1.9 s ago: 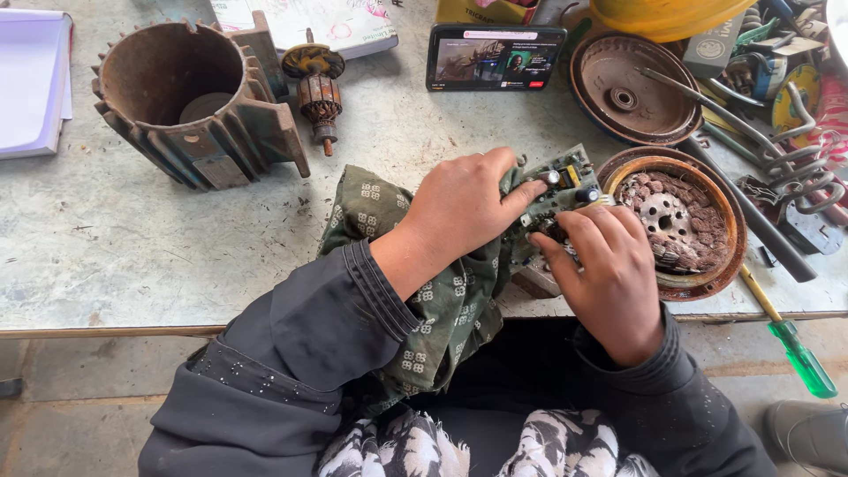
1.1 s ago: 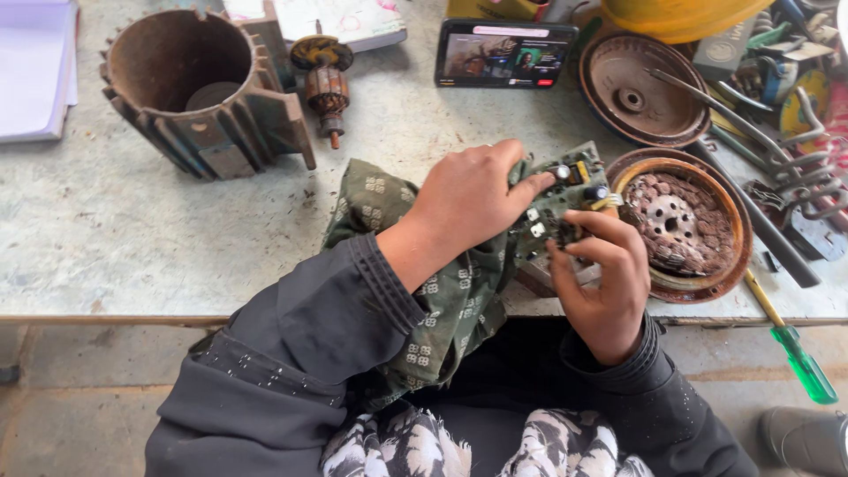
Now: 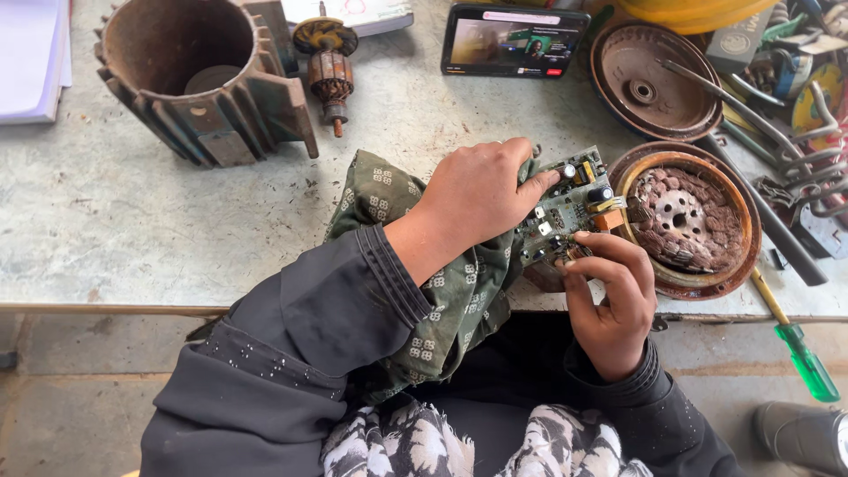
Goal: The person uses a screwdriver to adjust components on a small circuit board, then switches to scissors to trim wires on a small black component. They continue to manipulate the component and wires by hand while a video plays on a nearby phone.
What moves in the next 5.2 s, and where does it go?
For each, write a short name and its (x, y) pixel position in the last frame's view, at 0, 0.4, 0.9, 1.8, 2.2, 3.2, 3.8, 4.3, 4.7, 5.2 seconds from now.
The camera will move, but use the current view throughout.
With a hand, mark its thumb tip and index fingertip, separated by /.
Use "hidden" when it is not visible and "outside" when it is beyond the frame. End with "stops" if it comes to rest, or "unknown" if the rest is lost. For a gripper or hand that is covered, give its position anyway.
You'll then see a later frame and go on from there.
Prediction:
small green circuit board: (567, 205) (567, 216) (566, 228) (527, 232) (527, 233) (544, 230) (559, 221) (564, 223) (582, 223) (567, 228)
long yellow screwdriver with green handle: (766, 291) (766, 291) (766, 291) (768, 305) (777, 292) (755, 285) (749, 281) stops
green patterned cloth: (435, 286) (439, 290) (438, 296) (419, 290) (415, 295) (425, 288) (425, 286) (424, 285) (434, 286) (431, 288)
small black component with copper coil: hidden (587, 256) (561, 264) (523, 276) (523, 274) (546, 271) hidden hidden hidden (542, 287)
left hand: (554, 178)/(514, 172) (554, 187)/(516, 180) (551, 191)/(517, 178) (518, 203)/(490, 189) (518, 204)/(489, 191) (532, 198)/(501, 179) (543, 193)/(513, 174) (548, 199)/(517, 177) (563, 204)/(534, 178) (553, 208)/(520, 178)
right hand: (566, 266)/(576, 263) (583, 269)/(603, 227) (549, 301)/(575, 264) (763, 346)/(779, 323) (775, 337)/(785, 310) (733, 288)/(746, 276) (554, 276)/(578, 267) (546, 292)/(563, 256) (540, 293)/(561, 260) (742, 308)/(775, 291)

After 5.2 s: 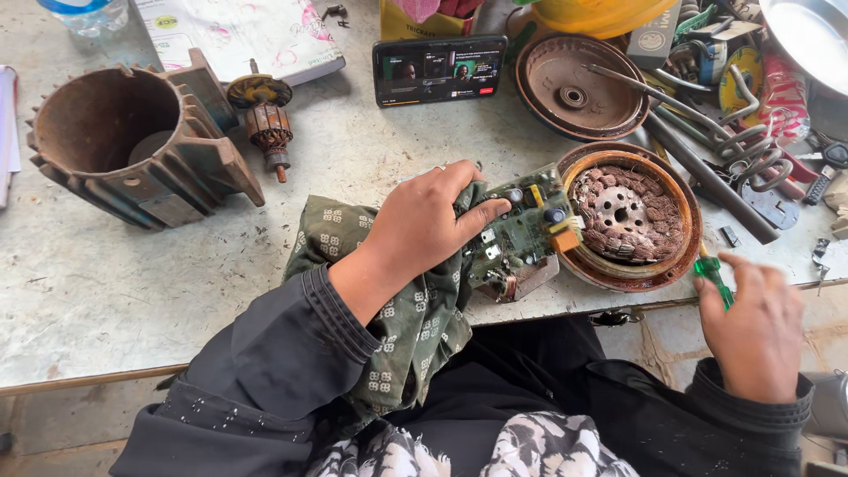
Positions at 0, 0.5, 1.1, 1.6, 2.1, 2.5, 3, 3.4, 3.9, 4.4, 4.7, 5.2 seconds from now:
small green circuit board: (522, 227) (508, 231) (500, 232) (502, 240) (499, 243) (498, 238) (500, 231) (498, 236) (509, 224) (507, 223) (505, 226) (499, 212)
long yellow screwdriver with green handle: (704, 252) (705, 217) (780, 254) (698, 329) (659, 315) (631, 326) (523, 351) (626, 331) (661, 338) (695, 314) (655, 346) (577, 343)
small black component with copper coil: (507, 288) (507, 273) (501, 275) (488, 282) (485, 280) (480, 286) (477, 276) (487, 283) (498, 283) (502, 278) (506, 266) (504, 259)
left hand: (505, 209)/(472, 185) (492, 209)/(461, 188) (487, 207)/(457, 192) (494, 214)/(472, 199) (489, 207)/(471, 197) (479, 180)/(453, 200) (470, 178)/(459, 173) (477, 188)/(455, 193) (486, 182)/(462, 183) (494, 191)/(463, 184) (492, 194)/(448, 205) (484, 186)/(442, 207)
right hand: (707, 278)/(734, 257) (749, 287)/(749, 266) (814, 319)/(802, 281) (785, 403)/(769, 351) (766, 386)/(739, 339) (721, 401)/(694, 353) (612, 406)/(597, 378) (721, 431)/(704, 387) (769, 427)/(731, 375) (765, 402)/(740, 352) (748, 418)/(731, 369) (629, 455)/(638, 410)

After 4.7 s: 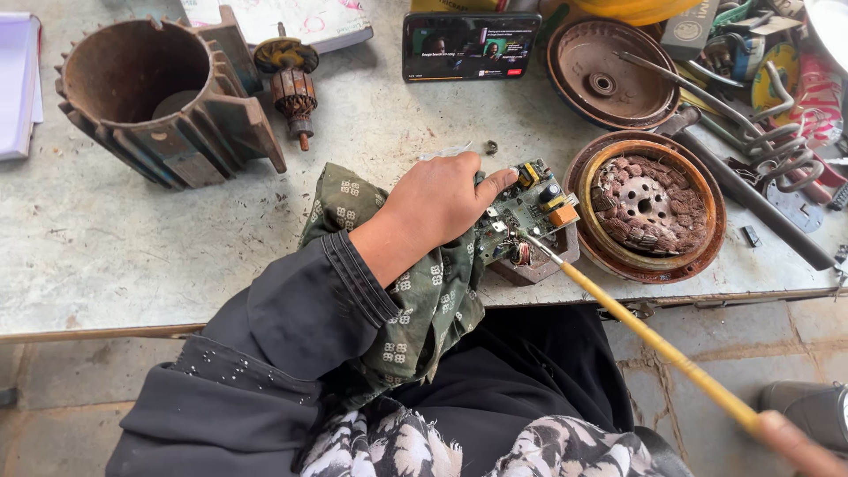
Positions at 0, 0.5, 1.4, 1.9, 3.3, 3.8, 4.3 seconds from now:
long yellow screwdriver with green handle: (659, 344) (582, 335) (609, 324) (667, 335) (603, 328) (586, 316) (602, 314)
small black component with copper coil: (521, 252) (519, 245) (525, 252) (526, 253) (535, 240) (525, 213) (519, 245)
left hand: (512, 178)/(465, 188) (505, 169)/(460, 189) (511, 174)/(465, 193) (514, 174)/(467, 191) (505, 162)/(471, 195) (506, 162)/(478, 198) (502, 172)/(462, 192)
right hand: (747, 420)/(734, 372) (627, 447)/(641, 404) (677, 396)/(679, 367) (737, 407)/(739, 418) (650, 439)/(658, 399) (615, 414)/(627, 379) (660, 410)/(659, 368)

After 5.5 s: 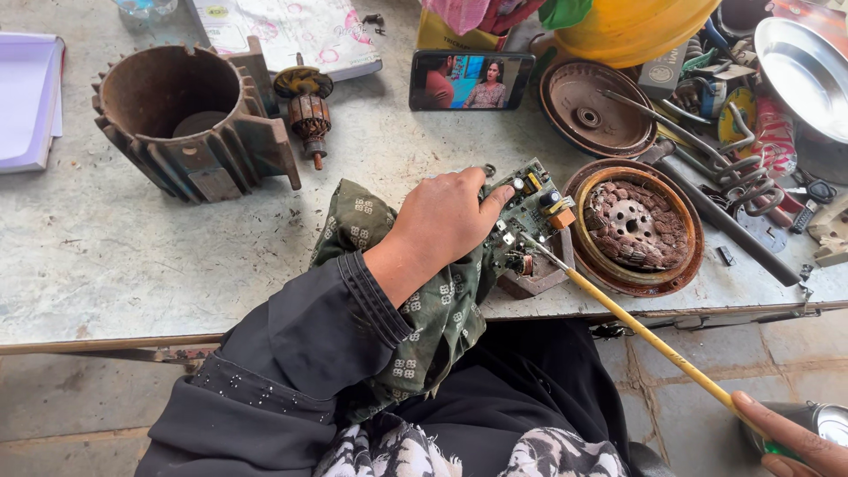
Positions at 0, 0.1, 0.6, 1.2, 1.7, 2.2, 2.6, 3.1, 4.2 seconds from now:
small green circuit board: (522, 212) (522, 212) (519, 208) (514, 225) (519, 228) (524, 242) (523, 240) (522, 237) (522, 229)
long yellow screwdriver with green handle: (649, 337) (645, 334) (581, 334) (559, 315) (596, 330) (639, 343) (635, 325) (579, 331) (645, 317)
small black component with copper coil: (525, 265) (525, 262) (529, 251) (519, 261) (518, 268) (506, 283) (507, 280) (497, 264) (494, 259)
left hand: (508, 191)/(476, 191) (506, 189)/(475, 191) (492, 184)/(463, 211) (487, 191)/(465, 219) (507, 204)/(472, 193) (511, 211)/(491, 209) (509, 196)/(496, 208) (499, 185)/(497, 199) (503, 195)/(489, 203)
right hand: (759, 471)/(726, 418) (752, 455)/(723, 404) (624, 438)/(633, 398) (589, 409)/(601, 374) (640, 422)/(648, 384) (750, 441)/(732, 389) (720, 401)/(707, 362) (627, 417)/(612, 386) (733, 400)/(713, 356)

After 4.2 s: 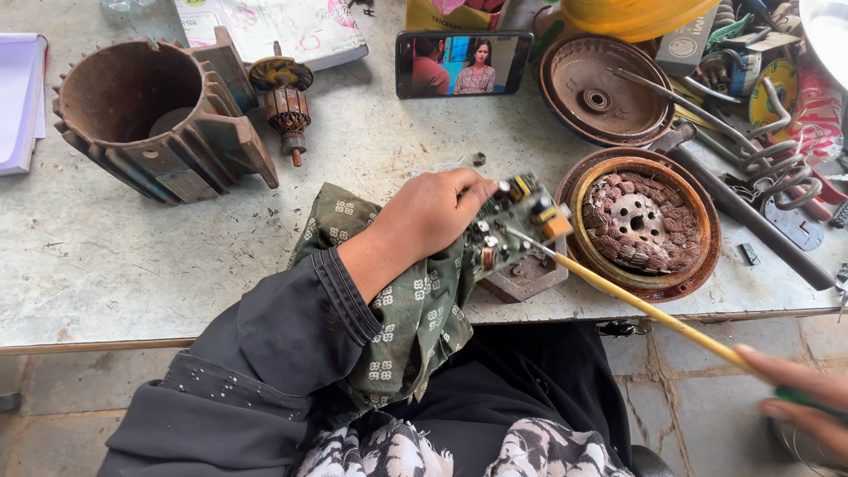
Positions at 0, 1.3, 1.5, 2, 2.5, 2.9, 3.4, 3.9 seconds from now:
long yellow screwdriver with green handle: (659, 315) (631, 330) (586, 329) (566, 323) (562, 301) (623, 334) (636, 325) (643, 337)
small black component with copper coil: (486, 257) (470, 250) (475, 241) (519, 213) (506, 212) (512, 217) (501, 201) (499, 203)
right hand: (752, 408)/(731, 360) (718, 429)/(697, 374) (640, 425)/(638, 376) (587, 414)/(598, 377) (589, 395)/(604, 357) (706, 447)/(697, 393) (717, 425)/(713, 374) (723, 436)/(716, 384)

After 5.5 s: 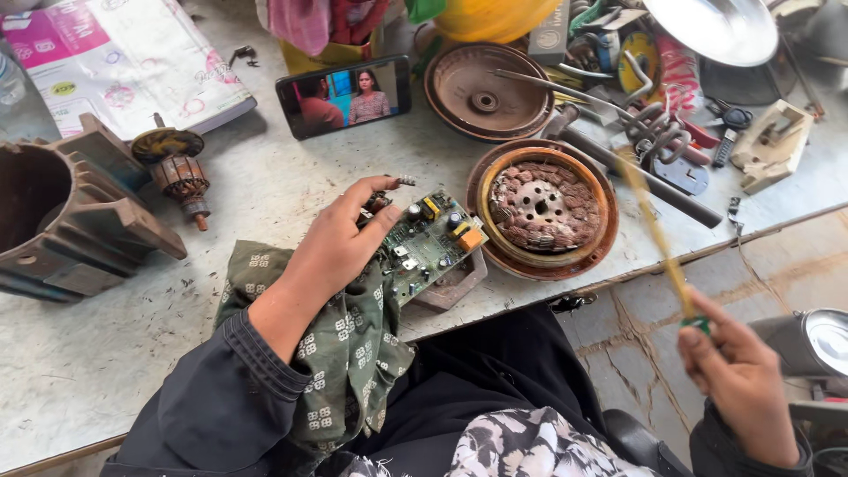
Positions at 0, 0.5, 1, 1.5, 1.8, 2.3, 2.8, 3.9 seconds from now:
small green circuit board: (429, 244) (435, 237) (435, 237) (435, 237) (424, 242) (433, 239) (436, 271) (662, 111)
long yellow screwdriver with green handle: (659, 238) (731, 146) (711, 162) (689, 210) stops
green patterned cloth: (338, 339) (339, 329) (339, 329) (339, 324) (341, 325) (325, 329) (330, 331) (321, 311)
small black component with copper coil: (378, 201) (343, 174) (339, 183) (357, 196) (348, 200) (307, 198) (331, 206) (292, 182)
left hand: (396, 213)/(392, 185) (361, 180)/(364, 157) (380, 199)/(356, 169) (391, 231)/(374, 186) (371, 237)/(367, 188) (332, 234)/(325, 181) (359, 230)/(357, 196) (331, 194)/(307, 169)
right hand: (688, 339)/(693, 298) (726, 253)/(752, 228) (691, 224)/(719, 202) (560, 276)/(569, 244) (454, 273)/(445, 224) (478, 268)/(473, 245) (493, 281)/(476, 260) (669, 154)/(680, 138)

